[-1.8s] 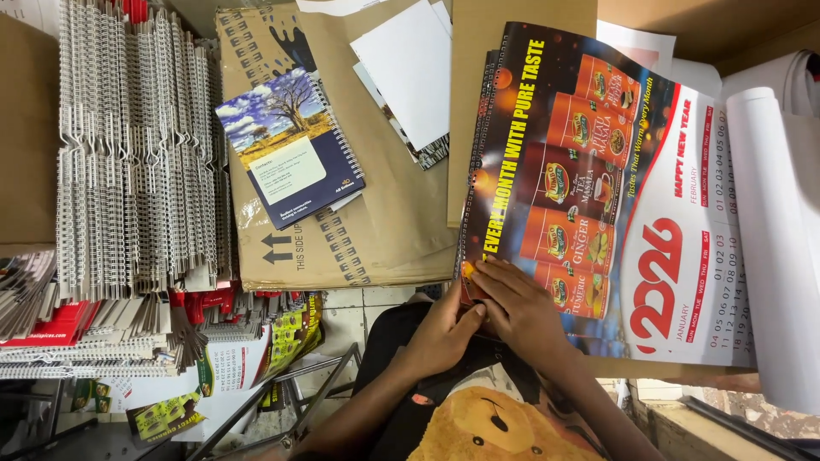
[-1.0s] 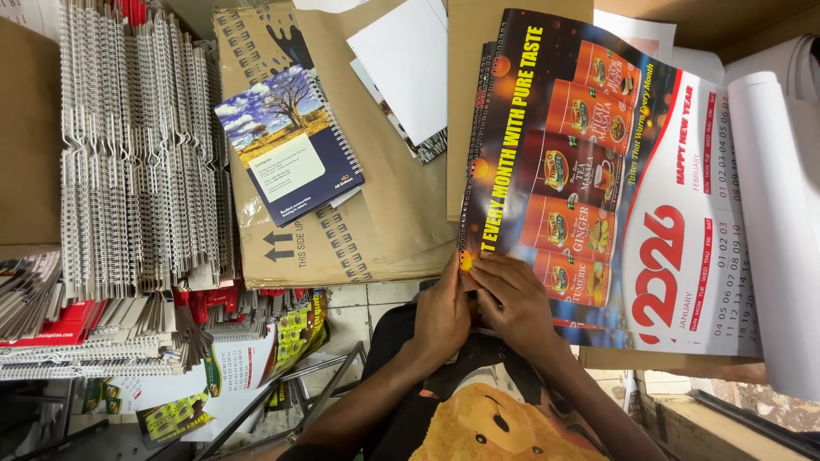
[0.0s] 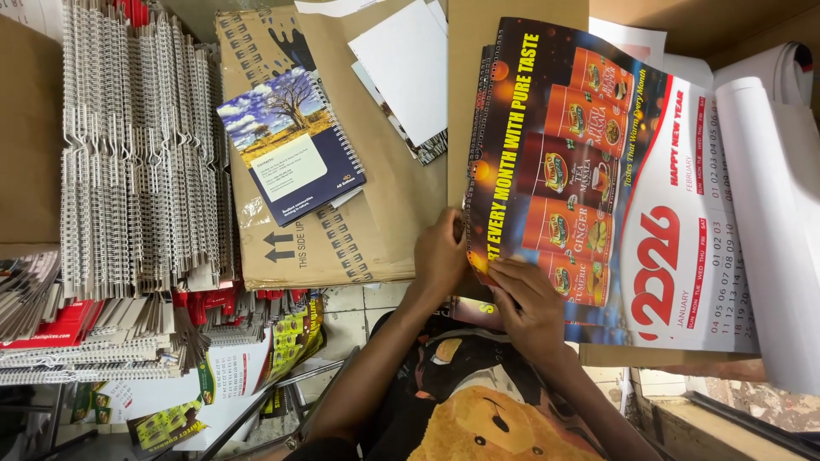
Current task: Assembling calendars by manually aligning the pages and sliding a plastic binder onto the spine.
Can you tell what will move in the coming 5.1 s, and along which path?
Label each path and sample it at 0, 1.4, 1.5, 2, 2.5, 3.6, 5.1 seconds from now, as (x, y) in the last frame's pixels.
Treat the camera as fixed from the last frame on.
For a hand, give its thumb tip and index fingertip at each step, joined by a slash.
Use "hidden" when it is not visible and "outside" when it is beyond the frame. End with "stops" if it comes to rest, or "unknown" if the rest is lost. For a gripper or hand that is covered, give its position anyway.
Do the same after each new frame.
tea masala calendar page: (609, 195) (627, 203) (625, 205) (627, 206) (624, 204) (621, 207) (631, 203)
left hand: (472, 225)/(466, 223) (481, 200)/(472, 178) (470, 196)/(468, 178) (467, 195)/(465, 196) (464, 186)/(463, 186) (481, 177)/(464, 140) (504, 121)/(468, 70)
right hand: (490, 282)/(487, 272) (499, 282)/(498, 272) (498, 281)/(496, 271) (497, 279)/(496, 272) (503, 278)/(499, 271) (520, 283)/(519, 272) (530, 287)/(528, 275)

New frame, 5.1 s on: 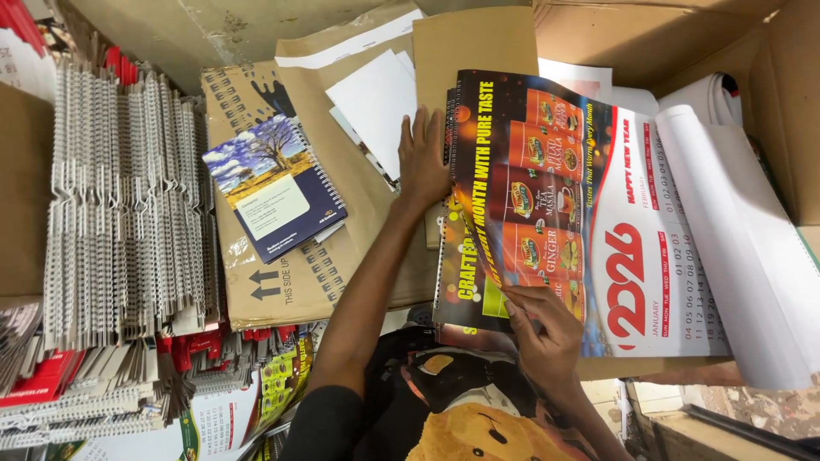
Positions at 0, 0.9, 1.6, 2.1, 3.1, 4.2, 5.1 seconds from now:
tea masala calendar page: (583, 218) (600, 211) (720, 237) (697, 215) stops
yellow curry calendar page: (469, 275) (469, 275) (469, 275) (571, 216) (575, 220) (570, 207) (565, 202)
left hand: (473, 153)/(436, 110) (457, 74)/(433, 56) (428, 211)/(432, 206) (455, 225)/(446, 225) (440, 263)/(453, 255) (478, 320)/(455, 246) (461, 328)/(448, 264)
right hand: (508, 304)/(505, 292) (562, 303)/(560, 290) outside/(819, 371) (507, 260)/(501, 252) (459, 285)/(477, 250) (480, 329)/(464, 274) (471, 317)/(458, 276)

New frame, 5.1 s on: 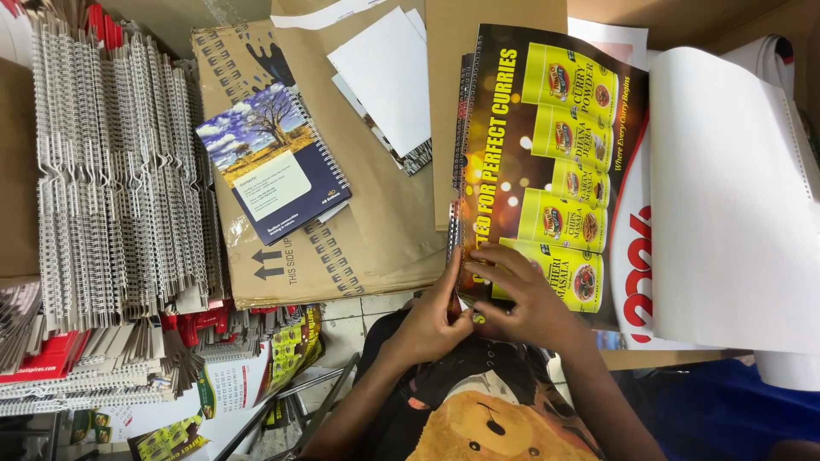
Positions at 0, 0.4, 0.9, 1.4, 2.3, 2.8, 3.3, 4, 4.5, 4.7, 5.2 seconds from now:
yellow curry calendar page: (587, 190) (585, 184) (584, 185) (582, 184) (587, 189) (589, 194) (594, 194) (597, 195) (607, 191) (606, 195) (647, 175)
left hand: (466, 320)/(455, 252) (455, 300)/(450, 238) (448, 297)/(453, 245) (453, 274)/(444, 230) (457, 213)/(458, 195) (464, 184)/(462, 172) (469, 155)/(458, 142) (490, 115)/(452, 72) (481, 58)/(453, 20) (488, 28)/outside (490, 69)/(522, 76)
right hand: (477, 309)/(465, 266) (474, 296)/(459, 254) (468, 285)/(462, 272) (462, 285)/(459, 273) (483, 288)/(480, 274) (490, 289)/(487, 278) (504, 289)/(498, 277) (507, 291)/(503, 276) (508, 298)/(501, 282) (538, 301)/(523, 305) (600, 347)/(578, 317)

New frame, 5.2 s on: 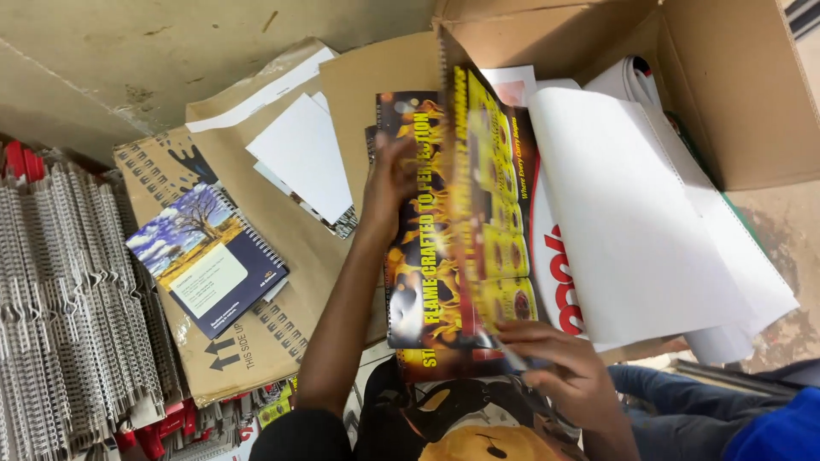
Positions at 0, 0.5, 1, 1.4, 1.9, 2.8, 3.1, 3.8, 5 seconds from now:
yellow curry calendar page: (512, 218) (487, 225) (198, 373) outside outside outside stops
flame-print calendar page: (423, 230) (423, 230) (423, 230) (423, 230) (423, 230) (423, 230) (478, 228) (686, 222) (711, 220)
left hand: (379, 142)/(415, 137) (405, 215)/(419, 205) outside outside outside (381, 346)/(375, 318) (392, 323)/(395, 314) (566, 243)/(547, 220) (625, 108)/(589, 91)
right hand: (522, 373)/(502, 348) (565, 248)/(598, 212) (560, 263)/(587, 218) (440, 269)/(433, 239) (480, 273)/(475, 251) (587, 301)/(599, 269) (471, 365)/(492, 294) (783, 318)/outside (814, 303)/(791, 323)

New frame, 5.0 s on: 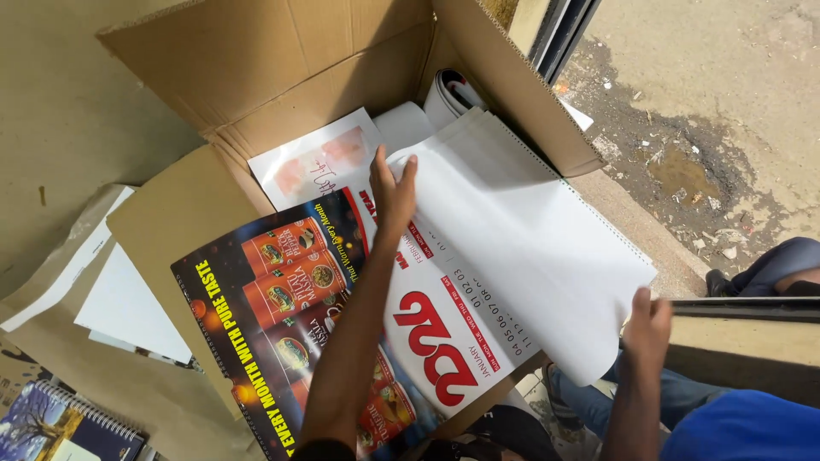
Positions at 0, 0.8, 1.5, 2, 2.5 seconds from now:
tea masala calendar: (352, 314) (352, 314) (352, 314) (395, 295) (398, 288)
left hand: (412, 159)/(384, 146) (331, 229)/(328, 211) outside/(249, 460) outside/(268, 460) outside/(262, 432)
right hand: (648, 289)/(639, 312) (648, 357)/(696, 350) outside/(288, 419) outside/(251, 453) outside/(266, 449)

